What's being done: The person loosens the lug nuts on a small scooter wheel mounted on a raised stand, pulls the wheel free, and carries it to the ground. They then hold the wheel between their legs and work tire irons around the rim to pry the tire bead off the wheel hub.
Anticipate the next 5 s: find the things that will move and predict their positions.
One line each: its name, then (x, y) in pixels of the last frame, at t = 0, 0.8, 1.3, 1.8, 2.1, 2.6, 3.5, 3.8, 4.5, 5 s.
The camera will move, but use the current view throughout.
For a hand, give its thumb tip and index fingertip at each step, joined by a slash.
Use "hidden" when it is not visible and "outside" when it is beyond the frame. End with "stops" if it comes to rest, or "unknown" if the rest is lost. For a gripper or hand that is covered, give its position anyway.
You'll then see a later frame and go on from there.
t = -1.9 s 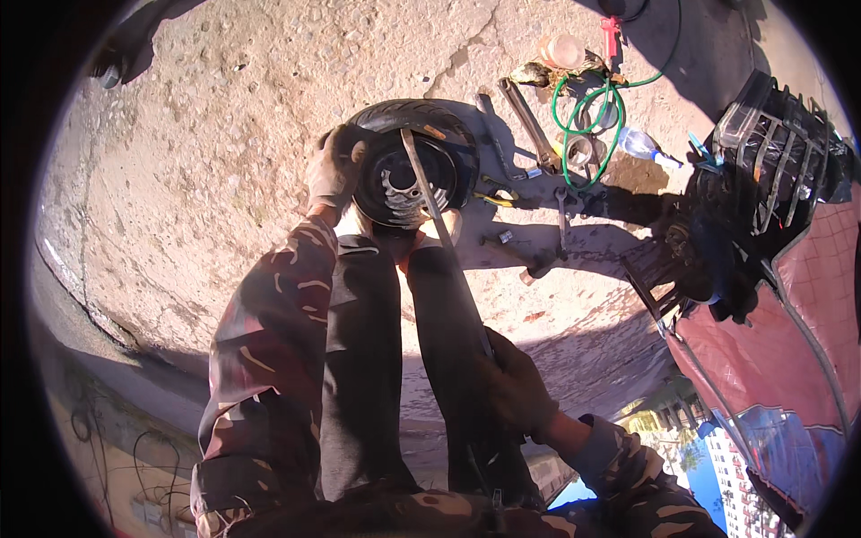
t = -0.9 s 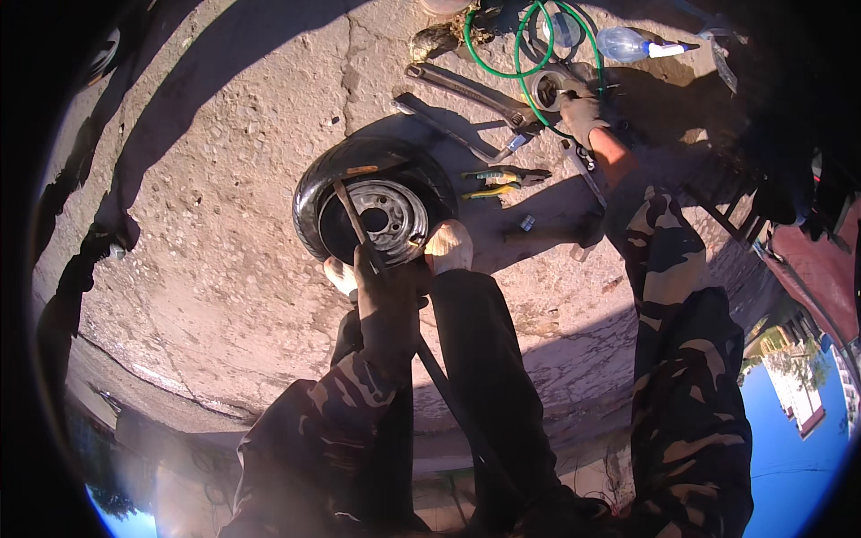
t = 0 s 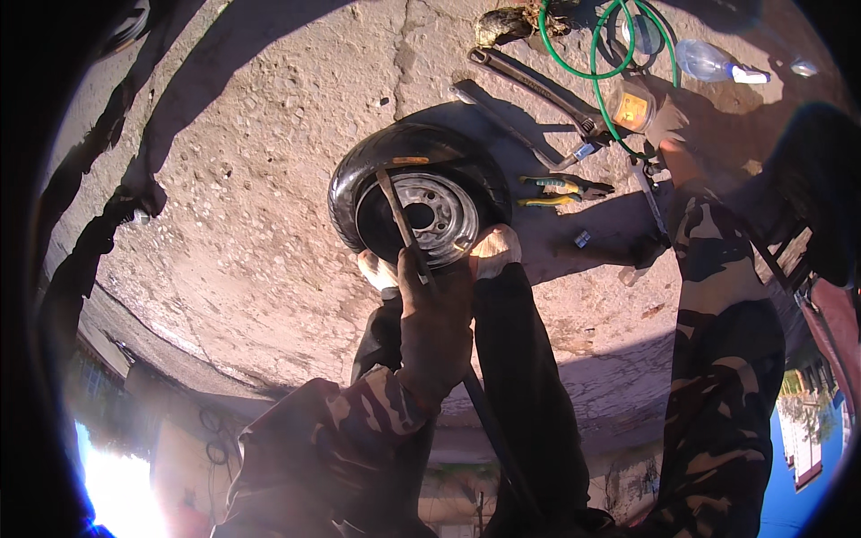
long flat tire iron: (455, 343) (459, 308) (508, 336) (525, 321) (550, 311) (431, 360) (445, 334) (432, 331) (375, 299) (481, 294)
T-handled metal pry bar: hidden (656, 76) (706, 118) (618, 299) (653, 400) (558, 489) (368, 337) (325, 273) (318, 224) (344, 245)
small clear jar with yellow label: (632, 108) (644, 89) stops
left hand: (459, 298)/(471, 268) (475, 279)/(461, 248) (476, 254)/(428, 229) (492, 235)/(420, 223) (501, 232)/(425, 219) (456, 359)/(457, 287) (373, 399)/(374, 355) (316, 289)/(325, 265) (281, 201)/(320, 217) (332, 253)/(366, 259)
right hand: (651, 102)/(657, 90) (655, 82)/(654, 78) (657, 143)/(659, 137) (638, 389)/(646, 246) (666, 433)/(644, 362) (527, 487)/(505, 453) (561, 483)/(580, 402) (580, 501)/(592, 424) (562, 523)/(568, 397) (588, 443)/(592, 409)

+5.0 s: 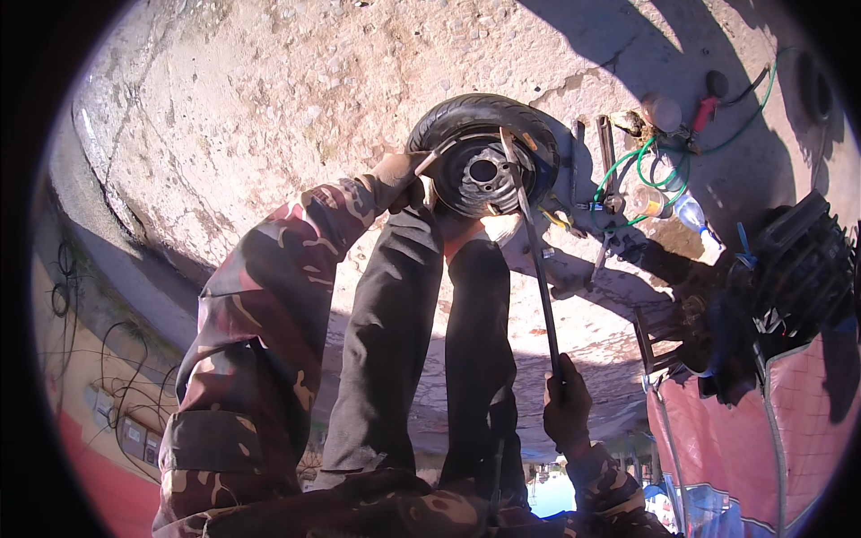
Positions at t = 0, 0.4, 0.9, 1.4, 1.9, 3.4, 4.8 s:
long flat tire iron: (537, 253) (512, 252) (520, 246) (512, 207) (524, 204) (524, 197) (524, 197)
T-handled metal pry bar: (439, 151) (438, 161) (466, 178) (450, 172) (451, 169) (464, 163) (542, 260)
left hand: (435, 150)/(439, 172) (437, 189)/(442, 194) (490, 205)/(474, 203) (478, 222)/(462, 224) (462, 238)/(458, 227) (413, 192)/(404, 190) (442, 190)/(415, 157)
right hand: (550, 381)/(562, 357) (511, 367)/(518, 346) (526, 336)/(532, 318) (534, 281)/(536, 280) (537, 257)/(542, 253) (468, 221)/(474, 222) (537, 310)/(562, 268)

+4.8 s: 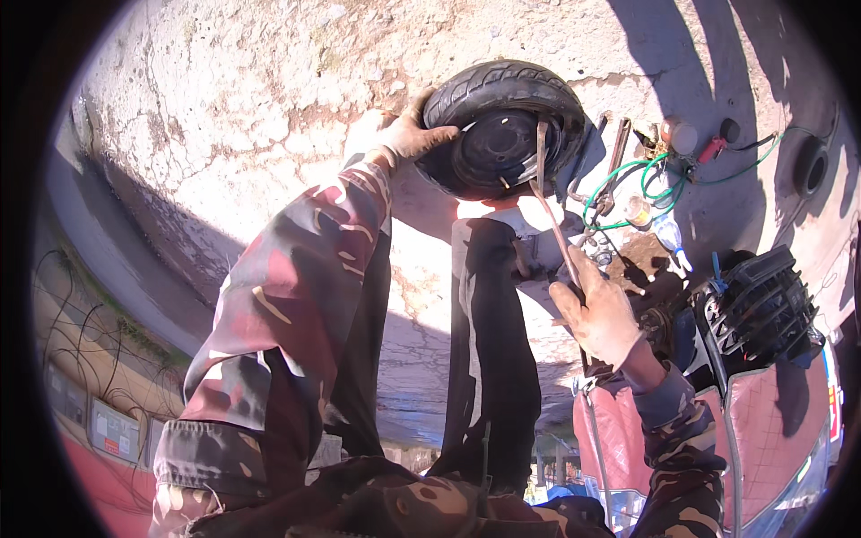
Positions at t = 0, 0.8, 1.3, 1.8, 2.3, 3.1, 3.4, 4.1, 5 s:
small scooter wheel with black tire: (500, 130) (479, 131) (493, 130) (501, 129) stops
T-handled metal pry bar: (558, 235) (545, 189) (538, 169) (539, 161) (552, 118) (563, 126) (546, 164) (461, 213) (455, 200)
left hand: (449, 138)/(425, 96) (472, 141)/(449, 125) (474, 151)/(447, 112) (466, 157)/(437, 110) (455, 148)/(430, 118) (459, 166)/(429, 124) (461, 172)/(438, 140) (448, 172)/(427, 145) (454, 161)/(434, 135)
right hand: (553, 287)/(578, 249) (424, 99)/(437, 94) (548, 210)/(555, 178) (560, 184)/(564, 179) (611, 124)/(601, 122) (621, 133)/(613, 129) (573, 192)/(575, 187) (470, 252)/(450, 246) (444, 229)/(429, 230)

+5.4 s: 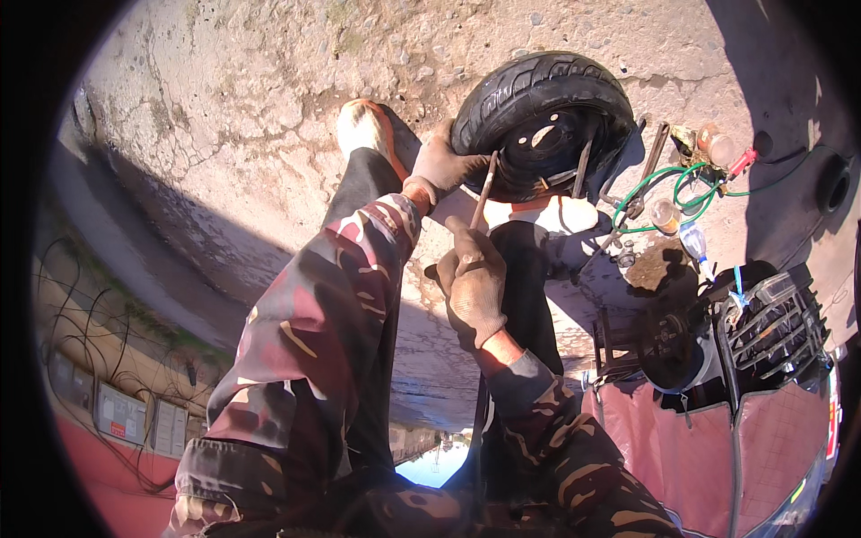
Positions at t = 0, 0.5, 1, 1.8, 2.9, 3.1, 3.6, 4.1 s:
small scooter wheel with black tire: (543, 126) (542, 127) (567, 138) (551, 126) (637, 90) (637, 90) (629, 86) (627, 77)
T-handled metal pry bar: (483, 199) (608, 183) (601, 210) (598, 201) (625, 220) (668, 181) (693, 74) (659, 65)
left hand: (490, 158)/(463, 125) (481, 156)/(459, 117) (497, 119)/(467, 56) (496, 99)/(493, 50) (417, 79)/(413, 72) (491, 78)/(484, 65) (612, 62)/(587, 23) (608, 61)/(585, 27)
right hand: (464, 241)/(449, 232) (653, 204)/(618, 192) (610, 259)/(585, 240) (591, 295)/(588, 277) (632, 311)/(631, 280) (691, 229)/(678, 212) (741, 90)/(728, 85) (669, 75)/(677, 82)

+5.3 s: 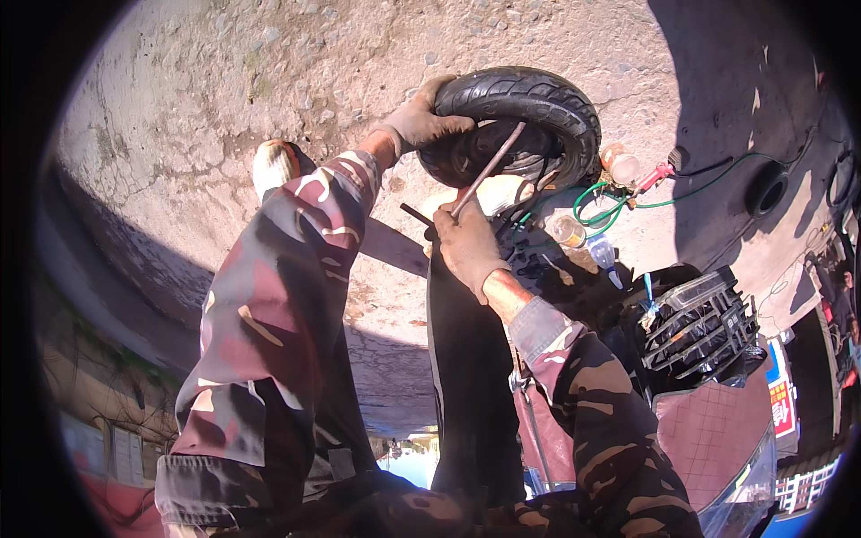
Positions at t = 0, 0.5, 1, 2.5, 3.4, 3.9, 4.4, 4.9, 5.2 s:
small scooter wheel with black tire: (510, 130) (511, 130) (511, 131) (509, 97) (497, 92) (496, 92) (500, 90) (479, 91) (486, 96)
T-handled metal pry bar: (488, 168) (532, 177) (569, 150) (568, 137) (568, 96) (554, 59) (540, 105) (525, 134) (583, 122)
left hand: (471, 127)/(454, 80) (463, 134)/(450, 91) (458, 131)/(444, 97) (483, 76)/(461, 37) (484, 70)/(463, 45) (487, 71)/(466, 47) (485, 72)/(466, 46) (483, 78)/(468, 33) (484, 76)/(467, 33)
right hand: (454, 225)/(458, 227) (533, 216)/(541, 218) (595, 186)/(602, 183) (596, 172)/(600, 173) (652, 142)/(640, 138) (643, 64)/(617, 53) (562, 141)/(584, 160) (510, 182)/(518, 175) (601, 150)/(613, 147)

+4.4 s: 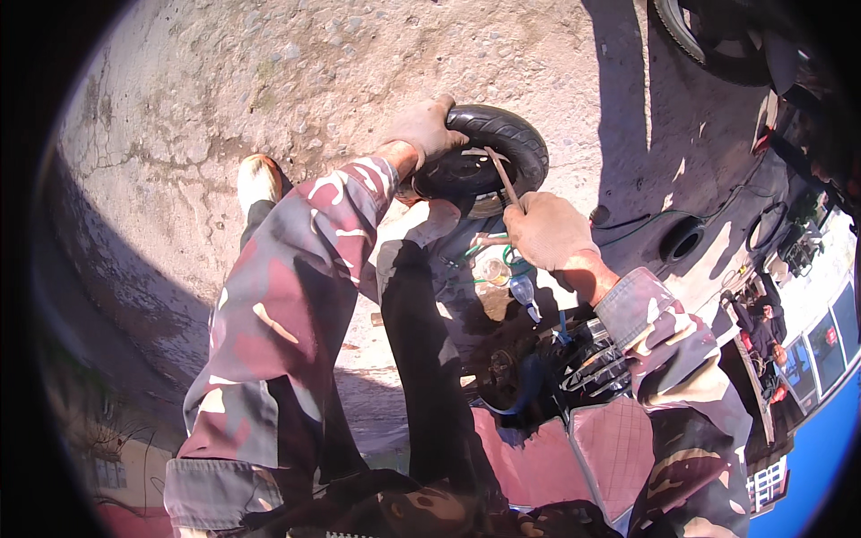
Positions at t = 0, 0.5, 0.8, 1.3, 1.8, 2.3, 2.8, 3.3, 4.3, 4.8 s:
small scooter wheel with black tire: (476, 161) (463, 159) (466, 161) (466, 162) (466, 161) (464, 158) (443, 140) (430, 167) (440, 169) (432, 155)
T-handled metal pry bar: (504, 179) (475, 189) (525, 185) (441, 178) (483, 197) (449, 233) (465, 271) (495, 232) (459, 229) (492, 175)
left hand: (463, 140)/(451, 112) (462, 146)/(456, 101) (464, 145)/(456, 102) (461, 145)/(450, 106) (457, 140)/(443, 103) (428, 148)/(416, 113) (428, 120)/(439, 92) (454, 144)/(452, 113) (467, 167)/(459, 127) (493, 140)/(481, 85)
right hand: (517, 209)/(528, 222) (457, 227)/(464, 222) (536, 209)/(546, 207) (392, 214)/(390, 222) (475, 232)/(483, 238) (444, 280)/(436, 287) (444, 319)/(437, 322) (512, 280)/(502, 267) (447, 266)/(447, 260) (493, 202)/(500, 204)

